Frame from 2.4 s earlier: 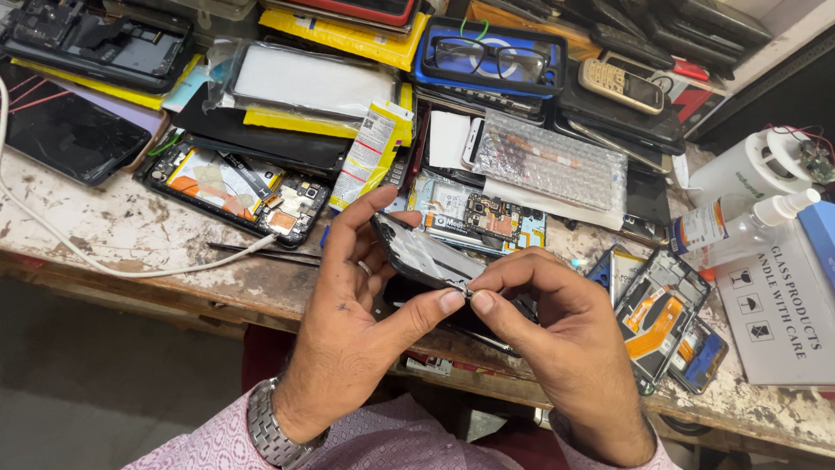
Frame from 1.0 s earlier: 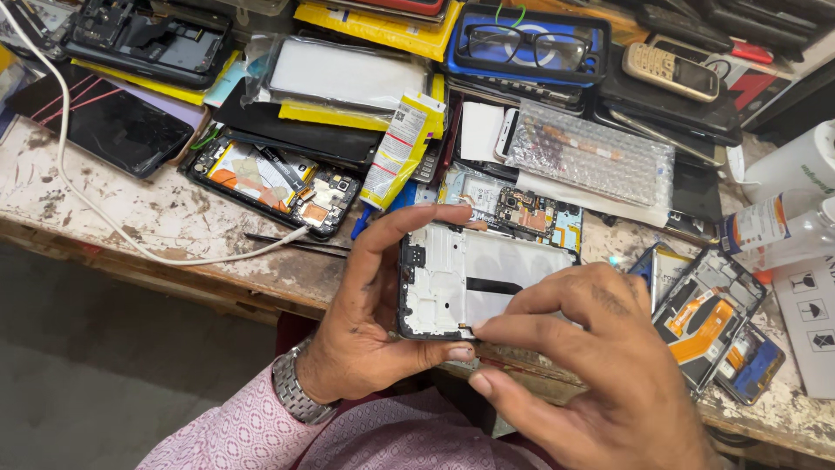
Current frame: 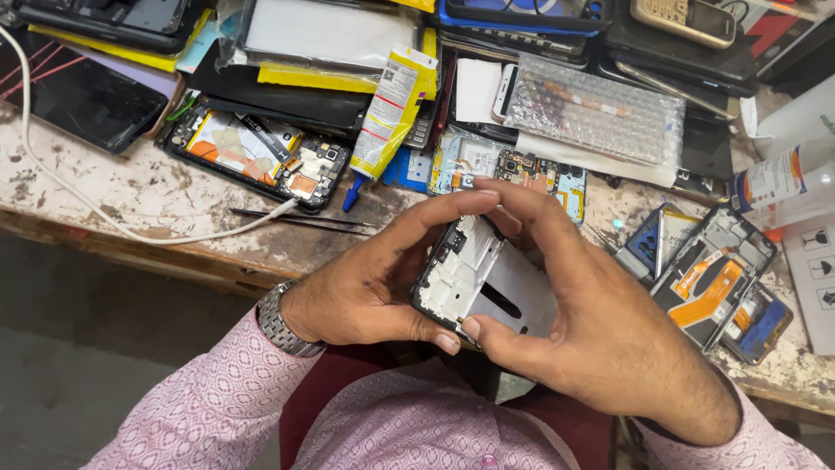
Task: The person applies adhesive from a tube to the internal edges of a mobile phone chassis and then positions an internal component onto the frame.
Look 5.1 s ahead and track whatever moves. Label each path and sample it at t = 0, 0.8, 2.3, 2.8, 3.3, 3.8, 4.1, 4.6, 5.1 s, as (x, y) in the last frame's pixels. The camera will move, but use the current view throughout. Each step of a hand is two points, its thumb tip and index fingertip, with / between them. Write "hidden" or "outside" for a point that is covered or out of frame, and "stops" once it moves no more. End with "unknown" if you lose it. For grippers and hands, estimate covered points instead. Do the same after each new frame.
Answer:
phone chassis, silver-white with black rim: (493, 290) (493, 295) (489, 298) (492, 295) (498, 291) (497, 284) (494, 266) (501, 264) (498, 253)
left hand: (448, 351)/(482, 201) (450, 348)/(494, 199) (447, 339)/(491, 202) (449, 339)/(492, 189) (448, 338)/(489, 184) (450, 337)/(485, 184) (449, 316)/(465, 156) (458, 320)/(476, 151) (473, 305)/(476, 146)
right hand: (474, 328)/(501, 183) (474, 313)/(479, 173) (467, 312)/(479, 171) (469, 306)/(490, 156) (473, 304)/(494, 150) (475, 300)/(502, 150) (499, 302)/(523, 171) (523, 322)/(503, 295) (517, 303)/(511, 290)

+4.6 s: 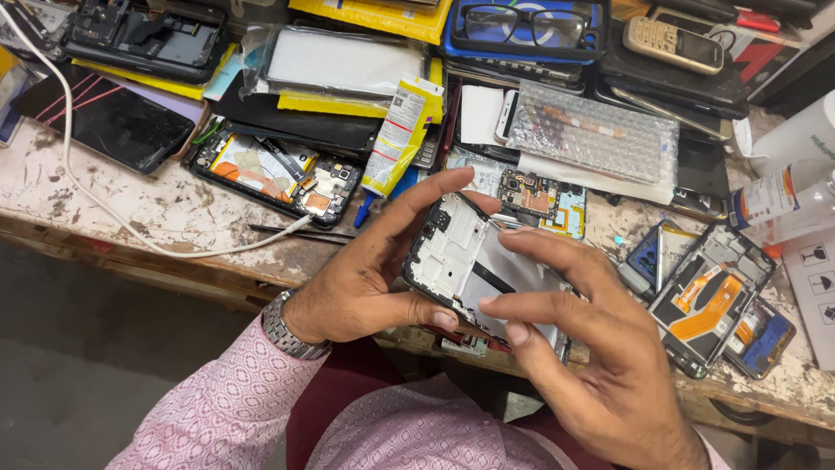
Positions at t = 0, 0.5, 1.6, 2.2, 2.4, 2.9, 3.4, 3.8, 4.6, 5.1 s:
phone chassis, silver-white with black rim: (491, 277) (488, 267) (485, 240) (483, 236) (483, 235) (483, 237) (484, 239) (485, 225) (450, 287) (455, 307)
left hand: (451, 329)/(467, 174) (465, 316)/(467, 169) (477, 263)/(448, 148) (488, 268)/(445, 138) (488, 269)/(445, 137) (491, 277)/(455, 139) (491, 275)/(443, 115) (485, 274)/(464, 127) (393, 309)/(479, 210) (393, 318)/(485, 232)
right hand: (512, 331)/(493, 305) (507, 314)/(502, 302) (529, 284)/(518, 265) (524, 272)/(522, 264) (523, 273)/(525, 264) (522, 278)/(521, 265) (513, 282)/(515, 270) (511, 267)/(511, 260) (449, 322)/(430, 282) (467, 317)/(419, 296)

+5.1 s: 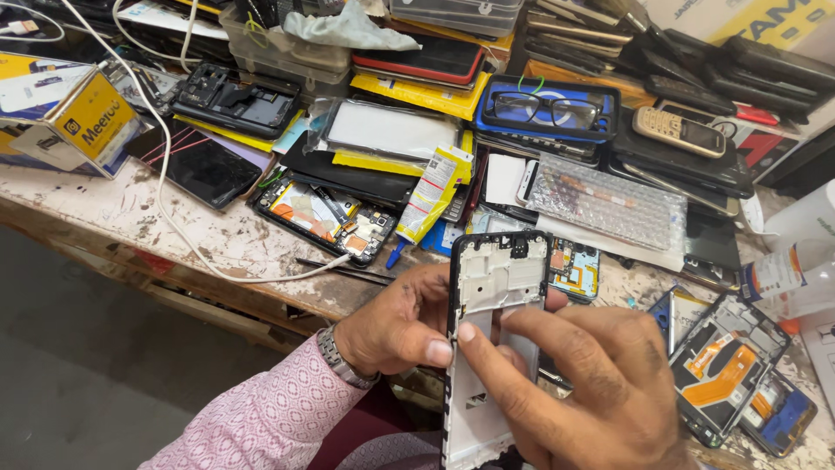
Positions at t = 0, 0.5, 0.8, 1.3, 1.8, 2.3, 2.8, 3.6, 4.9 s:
phone chassis, silver-white with black rim: (496, 350) (494, 360) (482, 349) (482, 352) (485, 366) (490, 373) (491, 366) (488, 371) (472, 353)
left hand: (443, 353)/(520, 289) (440, 351)/(502, 304) (427, 332)/(498, 288) (430, 337)/(500, 297) (440, 348)/(511, 310) (448, 359)/(511, 316) (444, 351)/(509, 308) (442, 358)/(502, 312) (425, 328)/(487, 311)
right hand: (506, 359)/(469, 335) (509, 341)/(468, 334) (520, 346)/(478, 322) (505, 352)/(476, 313) (516, 365)/(480, 322) (513, 373)/(486, 332) (508, 362)/(483, 320) (493, 364)/(477, 328) (487, 348)/(492, 339)

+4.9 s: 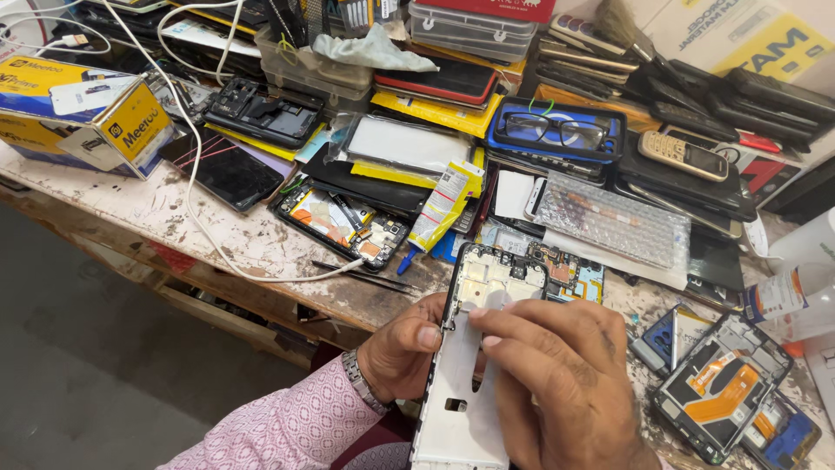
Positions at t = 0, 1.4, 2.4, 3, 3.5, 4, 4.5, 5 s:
phone chassis, silver-white with black rim: (480, 359) (470, 381) (485, 380) (473, 379) (468, 382) (475, 383) stops
left hand: (435, 335)/(495, 323) (431, 350)/(506, 343) (484, 352)/(481, 346) (484, 350)/(476, 345) (479, 353)/(475, 348) (485, 358)/(479, 347) stops
right hand: (496, 353)/(501, 341) (521, 340)/(534, 305) (524, 347)/(537, 305) (502, 342)/(516, 308) (499, 343)/(513, 311) (504, 354)/(510, 321) (505, 359)/(515, 333) (503, 361)/(517, 340)

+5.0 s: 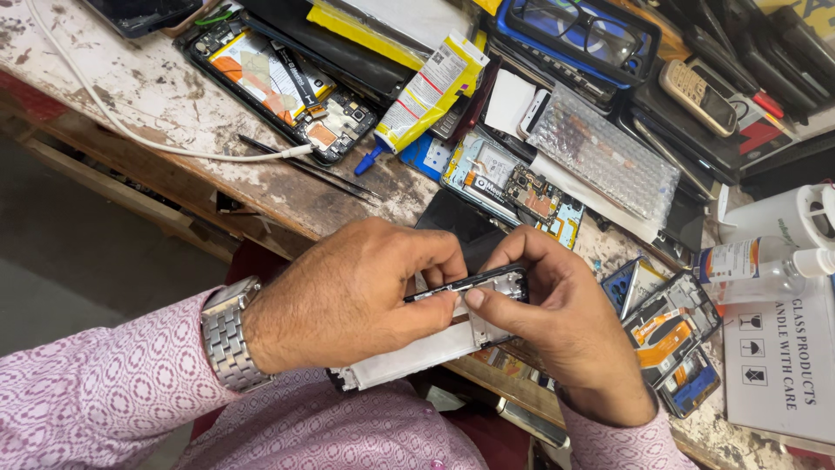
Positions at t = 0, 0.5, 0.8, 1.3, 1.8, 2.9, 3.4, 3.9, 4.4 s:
phone chassis, silver-white with black rim: (434, 326) (424, 330) (426, 329) (426, 335) (428, 345) (427, 340) (421, 343) (410, 345) (425, 326)
left hand: (456, 304)/(447, 288) (445, 288)/(447, 284) (447, 292)/(446, 286) (447, 296)/(446, 292) (454, 303)/(454, 297) (454, 310)/(447, 299) (456, 320)/(444, 301) (450, 322)/(439, 304) (446, 296)/(444, 286)
right hand: (472, 299)/(491, 276) (484, 298)/(486, 245) (486, 281)/(494, 229) (477, 277)/(483, 248) (482, 289)/(482, 245) (476, 302)/(485, 247) (477, 312)/(480, 254) (472, 314)/(467, 270) (484, 318)/(491, 233)

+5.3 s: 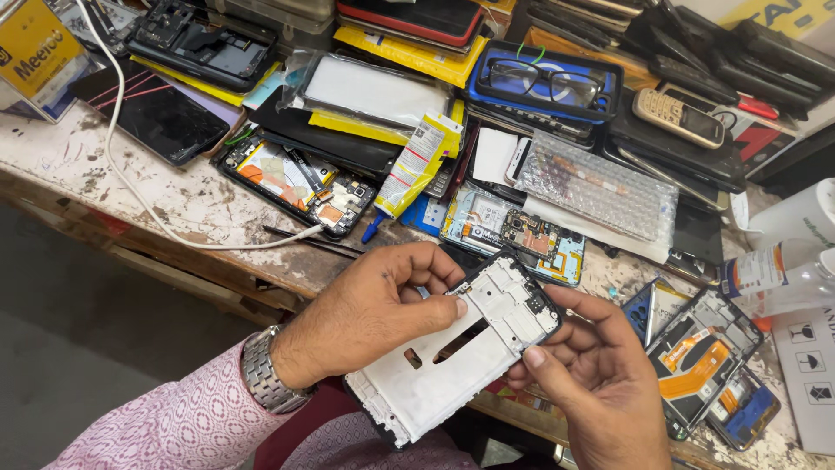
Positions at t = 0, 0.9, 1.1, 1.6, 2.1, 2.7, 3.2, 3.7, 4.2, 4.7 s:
phone chassis, silver-white with black rim: (453, 347) (456, 325) (455, 325) (462, 326) (455, 332) (448, 351) (446, 372) (469, 366) (472, 371) (476, 364)
left hand: (459, 310)/(462, 294) (453, 303)/(451, 295) (448, 301)/(449, 293) (445, 321)/(453, 284) (428, 289)/(445, 303) (418, 307)/(430, 325) (412, 336)/(421, 342) (432, 344)/(437, 351) (439, 350)/(442, 354) (430, 341)/(436, 344)
right hand: (533, 352)/(550, 295) (520, 352)/(552, 299) (514, 354)/(548, 302) (533, 345)/(558, 293) (531, 342)/(557, 290) (524, 349)/(542, 296) (518, 352)/(526, 298) (466, 343)/(509, 275) (466, 345)/(511, 274) (472, 347)/(509, 274)

